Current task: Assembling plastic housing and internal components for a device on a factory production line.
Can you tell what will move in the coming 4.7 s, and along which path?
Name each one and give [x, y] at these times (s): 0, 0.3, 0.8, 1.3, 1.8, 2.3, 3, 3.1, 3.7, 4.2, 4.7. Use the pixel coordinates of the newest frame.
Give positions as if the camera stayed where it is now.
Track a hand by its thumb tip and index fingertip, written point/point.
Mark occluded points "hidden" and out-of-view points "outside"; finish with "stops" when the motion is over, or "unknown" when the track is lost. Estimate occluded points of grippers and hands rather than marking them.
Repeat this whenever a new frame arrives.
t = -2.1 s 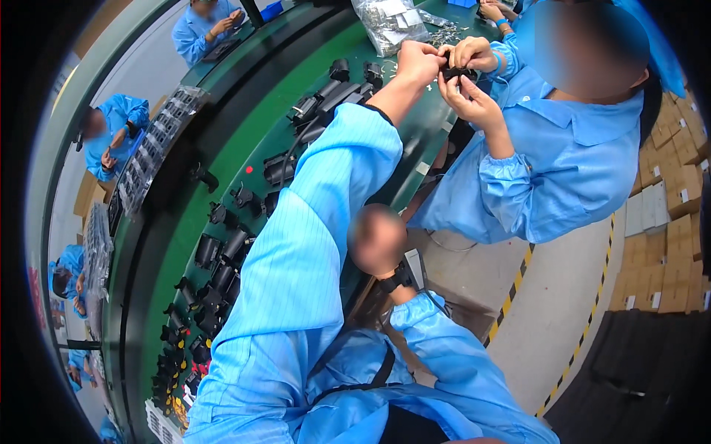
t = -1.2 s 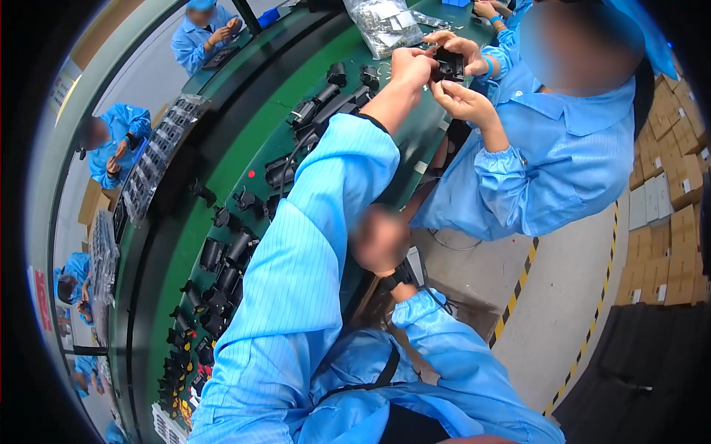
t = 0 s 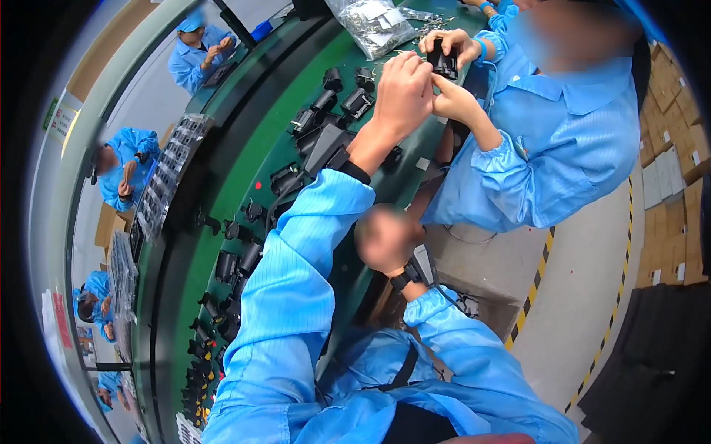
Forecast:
left hand: [432, 81]/[429, 74] [432, 65]/[432, 57] [441, 71]/[447, 63] [440, 71]/[443, 65] [427, 68]/[432, 58] [432, 66]/[427, 63] [431, 76]/[438, 70] [432, 69]/[440, 62] [435, 66]/[438, 59] [414, 42]/[410, 37] [435, 66]/[440, 59]

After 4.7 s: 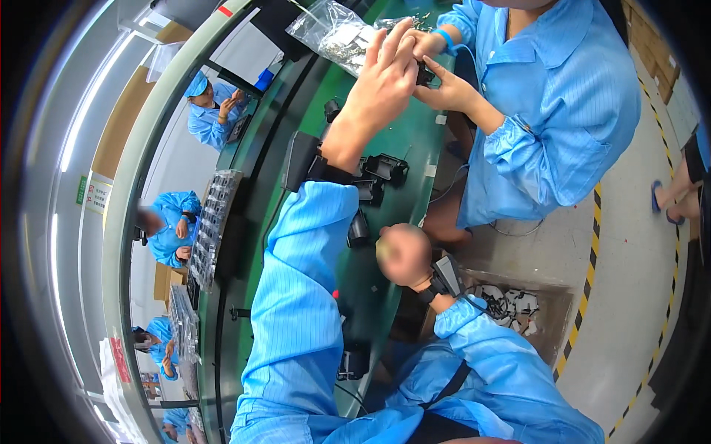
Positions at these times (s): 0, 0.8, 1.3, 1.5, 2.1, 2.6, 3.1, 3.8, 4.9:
left hand: [406, 73]/[408, 64] [418, 70]/[420, 58] [416, 64]/[419, 58] [413, 59]/[417, 57] [415, 60]/[417, 54] [356, 125]/[356, 125] [291, 395]/[286, 381] outside [312, 442]/[310, 443]

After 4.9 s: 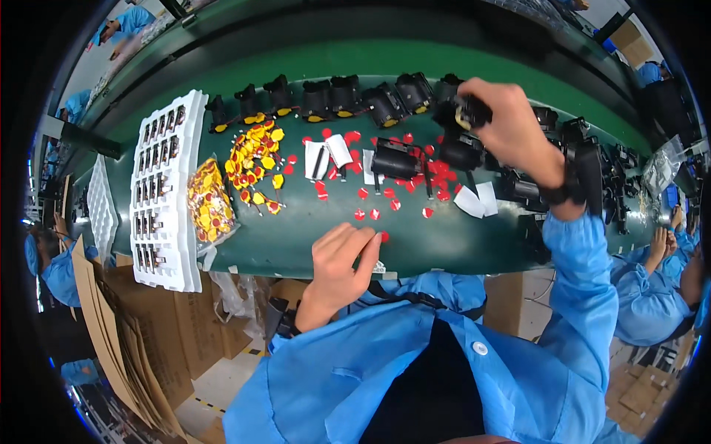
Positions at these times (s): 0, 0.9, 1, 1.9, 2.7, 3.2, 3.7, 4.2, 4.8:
black plastic housing with yellow disc: [394, 161] [394, 161] [394, 161] [394, 161] [401, 150] [406, 148] [421, 157] [386, 138] [347, 134]
black plastic housing: [462, 113] [535, 250] [577, 248] hidden hidden hidden hidden hidden hidden
left hand: [374, 237]/[372, 235] [443, 262]/[443, 261] [425, 255]/[424, 255] [411, 183]/[394, 172] [412, 169]/[409, 163] [416, 160]/[416, 148] [425, 176]/[420, 168] [398, 153]/[393, 139] [354, 140]/[351, 129]
right hand: [468, 115]/[465, 96] [539, 252]/[551, 239] [569, 243]/[581, 235] [551, 249]/[555, 237] [478, 215]/[481, 200] [434, 166]/[434, 143] [443, 166]/[440, 154] [496, 176]/[490, 164] [659, 248]/[650, 229]

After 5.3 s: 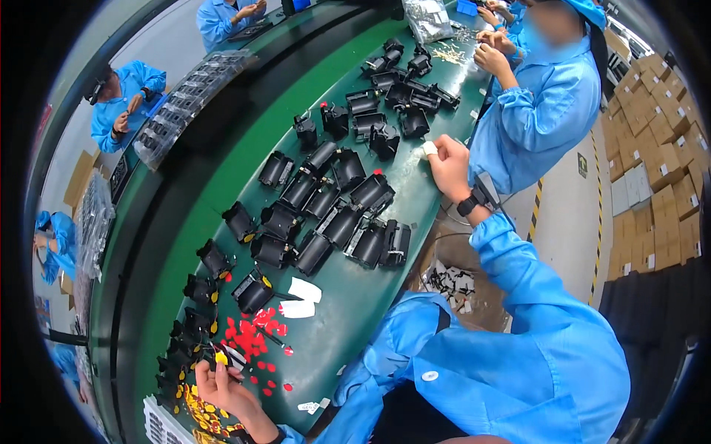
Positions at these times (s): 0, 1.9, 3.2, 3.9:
black plastic housing with yellow disc: [208, 356] [225, 331] [223, 337] [223, 330]
left hand: [216, 363]/[208, 357] [245, 323]/[235, 320] [246, 336]/[233, 337] unknown
right hand: [428, 149]/[436, 154] [242, 260]/[237, 254] [259, 269]/[245, 265] [252, 303]/[238, 303]

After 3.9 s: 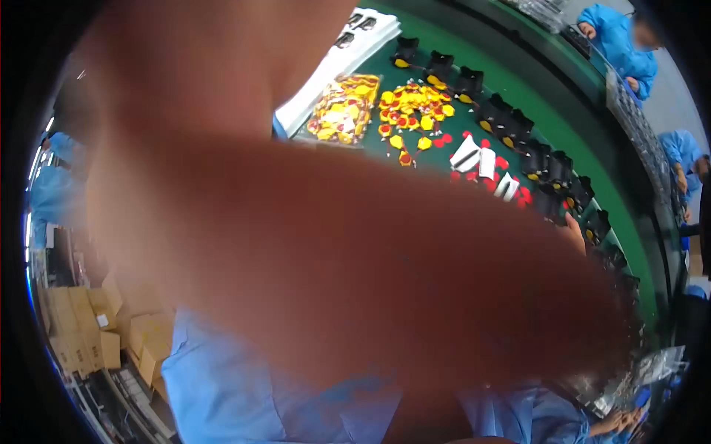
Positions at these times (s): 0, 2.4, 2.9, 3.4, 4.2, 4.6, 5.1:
right hand: [549, 238]/[554, 225] [641, 328]/[648, 317] [657, 286]/[665, 278] [642, 278]/[645, 276] unknown

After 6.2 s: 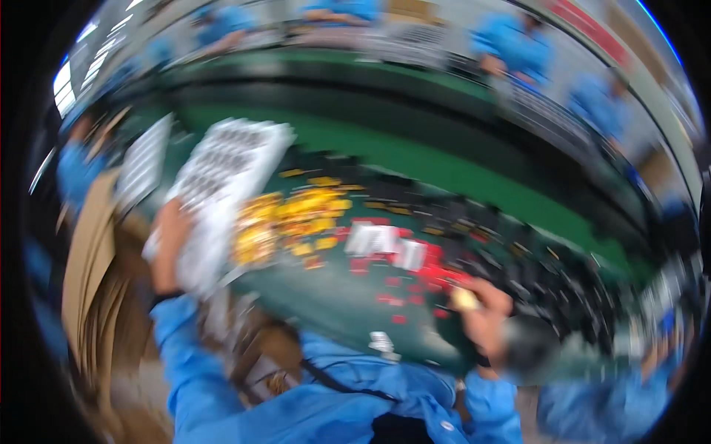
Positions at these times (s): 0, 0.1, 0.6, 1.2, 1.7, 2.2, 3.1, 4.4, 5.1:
small circuit board with battery: hidden hidden hidden hidden hidden [455, 286] [453, 275] [454, 285] [473, 277]
left hand: [184, 218]/[181, 213] [175, 220]/[172, 215] [180, 211]/[170, 200] [168, 209]/[165, 204] [162, 189]/[159, 189] [451, 295]/[447, 279] [454, 273]/[449, 269] [456, 280]/[452, 289] [426, 284]/[413, 278]
right hand: [457, 294]/[458, 289] [444, 294]/[448, 285] [445, 294]/[454, 289] [520, 358]/[512, 356] [581, 350]/[580, 346] [526, 353]/[548, 328] [441, 303]/[465, 256] [444, 302]/[468, 263] [460, 298]/[489, 255]

